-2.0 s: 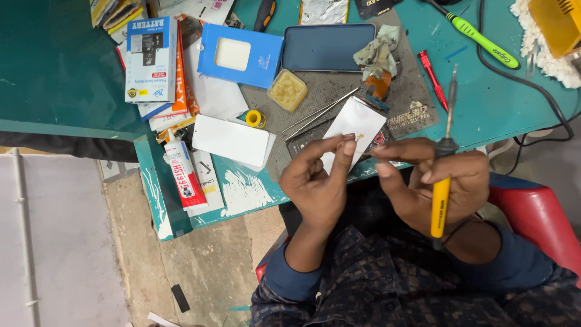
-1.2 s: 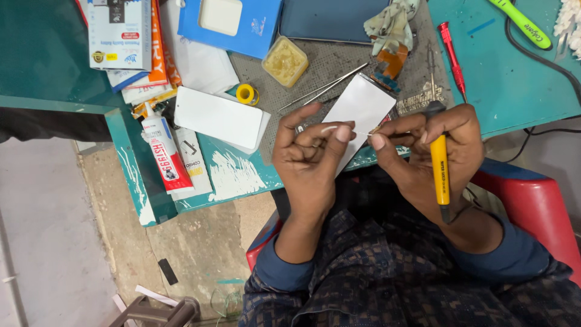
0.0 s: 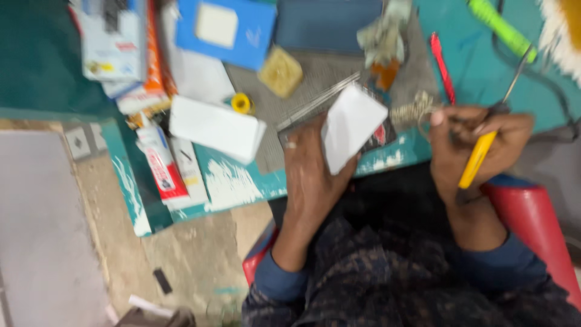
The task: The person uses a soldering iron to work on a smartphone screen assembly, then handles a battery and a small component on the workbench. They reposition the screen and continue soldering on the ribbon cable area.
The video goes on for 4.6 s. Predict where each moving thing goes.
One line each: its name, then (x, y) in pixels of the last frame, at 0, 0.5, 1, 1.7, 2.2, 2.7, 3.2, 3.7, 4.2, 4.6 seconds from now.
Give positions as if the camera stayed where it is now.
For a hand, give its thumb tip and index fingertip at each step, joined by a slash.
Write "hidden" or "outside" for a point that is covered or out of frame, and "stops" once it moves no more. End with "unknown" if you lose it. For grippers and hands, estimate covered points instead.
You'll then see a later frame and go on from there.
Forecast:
yellow soldering iron: (487, 139) (481, 130) (468, 130) (397, 141) (393, 145) (482, 168) (510, 130) (459, 119) (380, 52) (313, 88)
phone screen with orange ribbon cable: (350, 126) (298, 131) (231, 128) (226, 131) stops
thin flexible circuit strip: (423, 122) (426, 108) (410, 125) (345, 123) (344, 120) (342, 123) (339, 123) (338, 123) (335, 119) hidden
left hand: (352, 156)/(323, 115) (309, 164)/(259, 133) (253, 145)/(204, 129) (346, 148)/(346, 122) (345, 154)/(344, 121) (360, 178)/(346, 128) (341, 166)/(342, 129) (337, 160)/(342, 128) (334, 157)/(338, 125) (338, 155)/(341, 123)
right hand: (437, 119)/(481, 128) (438, 110)/(481, 116) (417, 117)/(460, 115) (359, 134)/(385, 129) (360, 136)/(382, 134) (514, 182)/(475, 138) (526, 147)/(500, 129) (441, 115)/(432, 110) (356, 46)/(351, 53) (292, 92)/(296, 78)

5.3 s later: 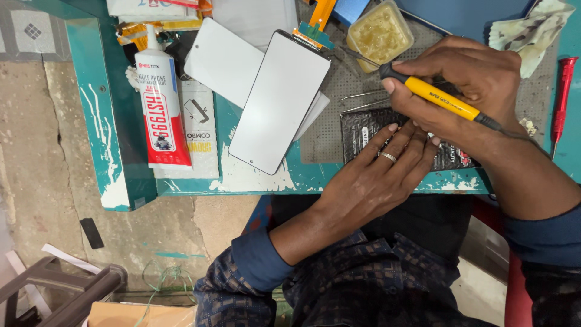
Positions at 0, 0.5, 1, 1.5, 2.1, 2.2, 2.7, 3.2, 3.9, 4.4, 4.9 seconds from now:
yellow soldering iron: (419, 88) (420, 88) (420, 88) (420, 88) (419, 88) (419, 89) (420, 90) (420, 89) (418, 89) (418, 89) (551, 90)
right hand: (387, 82)/(400, 67) (387, 85)/(400, 65) (388, 84)/(400, 64) (387, 84)/(402, 66) (387, 84)/(401, 68) (387, 84)/(401, 68) (386, 86)/(401, 70) (389, 85)/(401, 68) (389, 87)/(401, 67) (385, 86)/(400, 68) (514, 72)/(526, 65)

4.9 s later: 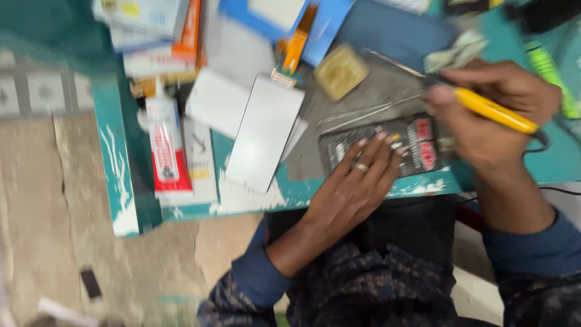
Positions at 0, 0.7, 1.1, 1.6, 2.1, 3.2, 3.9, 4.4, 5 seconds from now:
yellow soldering iron: (468, 98) outside outside (462, 235) (453, 228) (452, 236) (451, 240) (453, 245) (452, 244)
thin flexible circuit strip: hidden hidden hidden (381, 151) (380, 161) stops
left hand: (380, 182)/(393, 150) (362, 186)/(384, 150) (367, 191)/(388, 155) (376, 185)/(391, 160) (378, 188)/(392, 167) stops
right hand: (438, 88)/(447, 82) outside outside (437, 216)/(448, 218) (427, 216)/(444, 215) (431, 219)/(438, 224) (428, 224)/(437, 227) (433, 230)/(442, 228) (432, 229)/(439, 229)

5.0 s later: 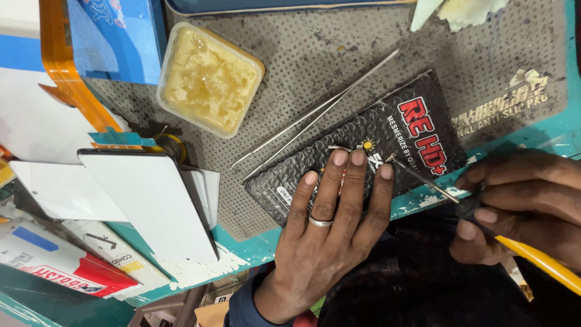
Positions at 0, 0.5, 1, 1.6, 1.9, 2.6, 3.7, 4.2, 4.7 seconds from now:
yellow soldering iron: (499, 239) (501, 238) (500, 236) (552, 241) (555, 222) (550, 208) (504, 265) (451, 258) (446, 250)
thin flexible circuit strip: (367, 157) (367, 156) (368, 156) (368, 155) (364, 155) (372, 178) (345, 184) (340, 183) (341, 178)
left hand: (375, 195)/(387, 166) (375, 196)/(387, 166) (373, 198)/(387, 167) (372, 195)/(386, 165) (385, 205)/(381, 168) (382, 194)/(383, 183) (347, 197)/(339, 190) (344, 194)/(336, 197) (347, 188)/(339, 194)
right hand: (466, 215)/(477, 215) (470, 215)/(484, 212) (464, 214)/(478, 214) (501, 218)/(532, 211) (513, 208)/(540, 200) (505, 182)/(538, 179) (459, 231)/(504, 245) (417, 234)/(432, 250) (409, 226)/(430, 242)

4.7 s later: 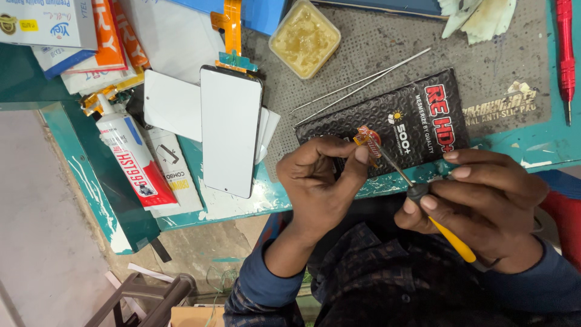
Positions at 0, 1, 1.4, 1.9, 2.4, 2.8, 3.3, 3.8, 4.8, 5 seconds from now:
yellow soldering iron: (433, 219) (439, 221) (432, 225) (433, 224) (432, 225) (432, 226) (432, 225) (435, 227) (434, 227) (455, 217)
right hand: (406, 200)/(421, 205) (413, 201)/(428, 208) (403, 209)/(415, 208) (407, 205)/(417, 204) (404, 205)/(414, 205) (404, 209)/(414, 208) (409, 205)/(416, 207) (412, 200)/(415, 207) (412, 202)/(417, 208) (428, 192)/(446, 199)

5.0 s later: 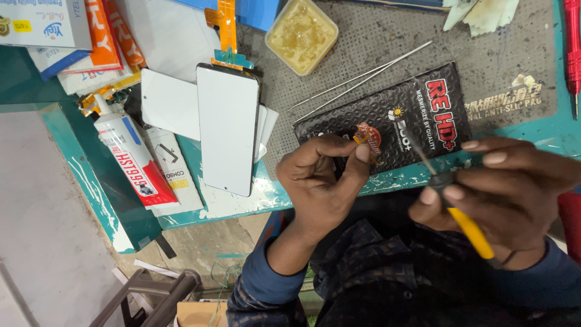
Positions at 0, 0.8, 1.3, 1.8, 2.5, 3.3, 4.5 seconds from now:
yellow soldering iron: (456, 212) (540, 176) (496, 190) (507, 182) (556, 181) outside outside
phone screen with orange ribbon cable: (228, 129) (228, 129) (228, 129) (228, 129) (240, 131) (301, 151) (325, 158)
thin flexible circuit strip: (361, 138) (389, 145) (426, 153) (440, 137) (490, 136) (558, 134) (568, 141)
left hand: (362, 147)/(357, 150) (387, 156)/(381, 154) (417, 174)/(412, 163) (415, 175)/(399, 146) (239, 139)/(217, 141) (330, 175)/(331, 170) (335, 134)/(328, 111)
right hand: (428, 187)/(447, 194) (477, 171)/(501, 162) (425, 162)/(468, 168) (439, 153)/(478, 162) (491, 139)/(527, 131) (530, 144)/outside (543, 148)/(536, 131)

